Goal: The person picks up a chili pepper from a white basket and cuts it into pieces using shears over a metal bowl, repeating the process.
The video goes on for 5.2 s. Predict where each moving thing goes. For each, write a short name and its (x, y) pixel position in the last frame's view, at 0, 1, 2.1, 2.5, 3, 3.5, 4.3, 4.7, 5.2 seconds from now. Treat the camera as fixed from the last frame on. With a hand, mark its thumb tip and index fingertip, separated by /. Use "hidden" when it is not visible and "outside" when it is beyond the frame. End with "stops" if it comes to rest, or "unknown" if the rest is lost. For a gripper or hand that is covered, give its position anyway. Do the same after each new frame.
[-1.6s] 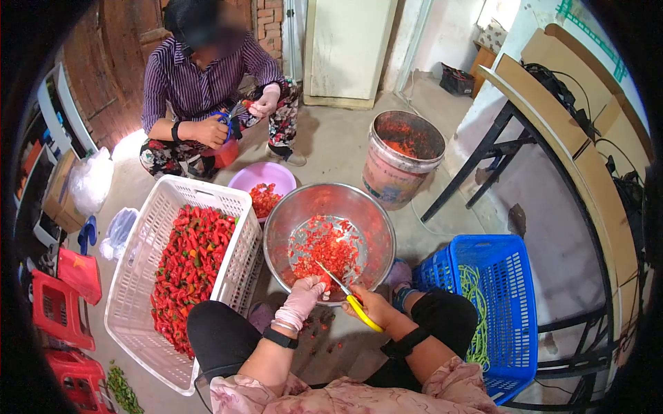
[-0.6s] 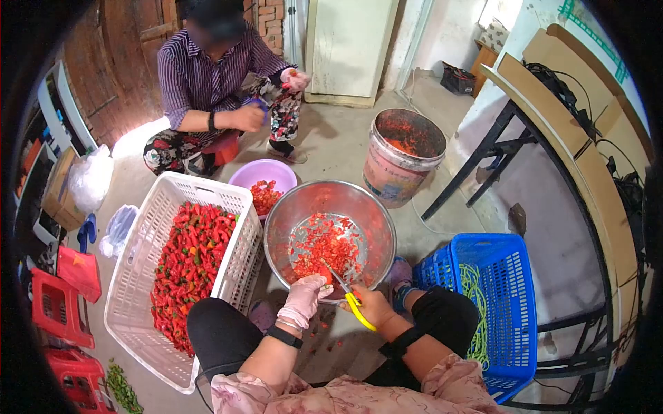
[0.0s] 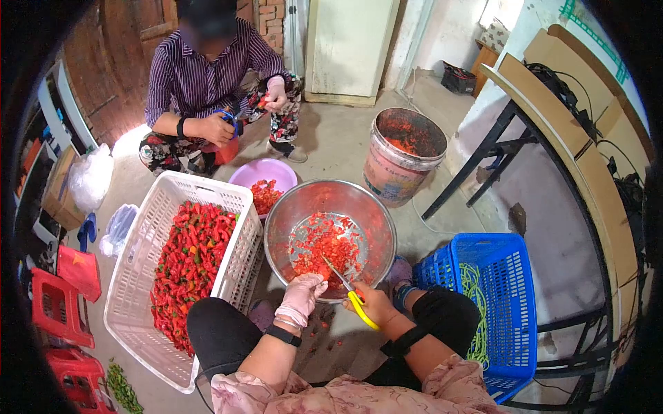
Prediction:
right hand: (345, 305)/(355, 288) (343, 309)/(353, 286) (345, 306)/(349, 293) (345, 306)/(347, 300) (344, 308)/(342, 299) (343, 307)/(348, 292) (344, 308)/(354, 289) (341, 309)/(350, 291) (343, 309)/(350, 293)

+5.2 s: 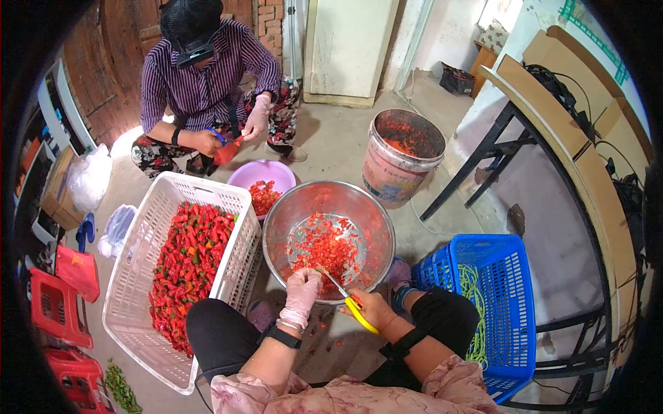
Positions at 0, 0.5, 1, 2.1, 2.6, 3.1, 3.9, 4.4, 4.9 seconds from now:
yellow-handled shears: (348, 298) (349, 298) (346, 299) (357, 275) (333, 280) (321, 285) (318, 288) stops
left hand: (318, 274)/(319, 278) (316, 272)/(319, 277) (314, 273)/(317, 277) (229, 277)/(233, 280) (168, 317)/(168, 320) (206, 321)/(191, 315) (209, 310)/(205, 306) (208, 316)/(205, 307) (191, 302)/(194, 305)
right hand: (342, 310)/(349, 294) (340, 309)/(349, 288) (339, 310)/(345, 294) (350, 284)/(350, 278) (329, 292)/(329, 276) (320, 300)/(317, 285) (315, 304)/(315, 288) stops

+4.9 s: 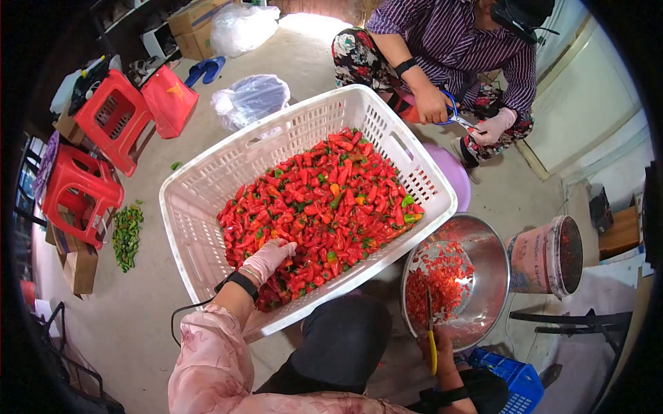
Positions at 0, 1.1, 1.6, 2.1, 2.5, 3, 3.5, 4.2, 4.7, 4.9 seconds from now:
handful of red chili peppers: hidden hidden hidden (280, 231) (288, 240) (292, 230) (296, 221) (276, 224) (262, 226) (285, 219)
left hand: (297, 244)/(295, 246) (323, 267)/(321, 259) (286, 243)/(281, 230) (292, 231)/(291, 229) (288, 225)/(290, 223) (313, 209)/(312, 204) (303, 227)/(297, 218) (278, 224)/(279, 214) (269, 233)/(268, 226) (294, 226)/(282, 218)

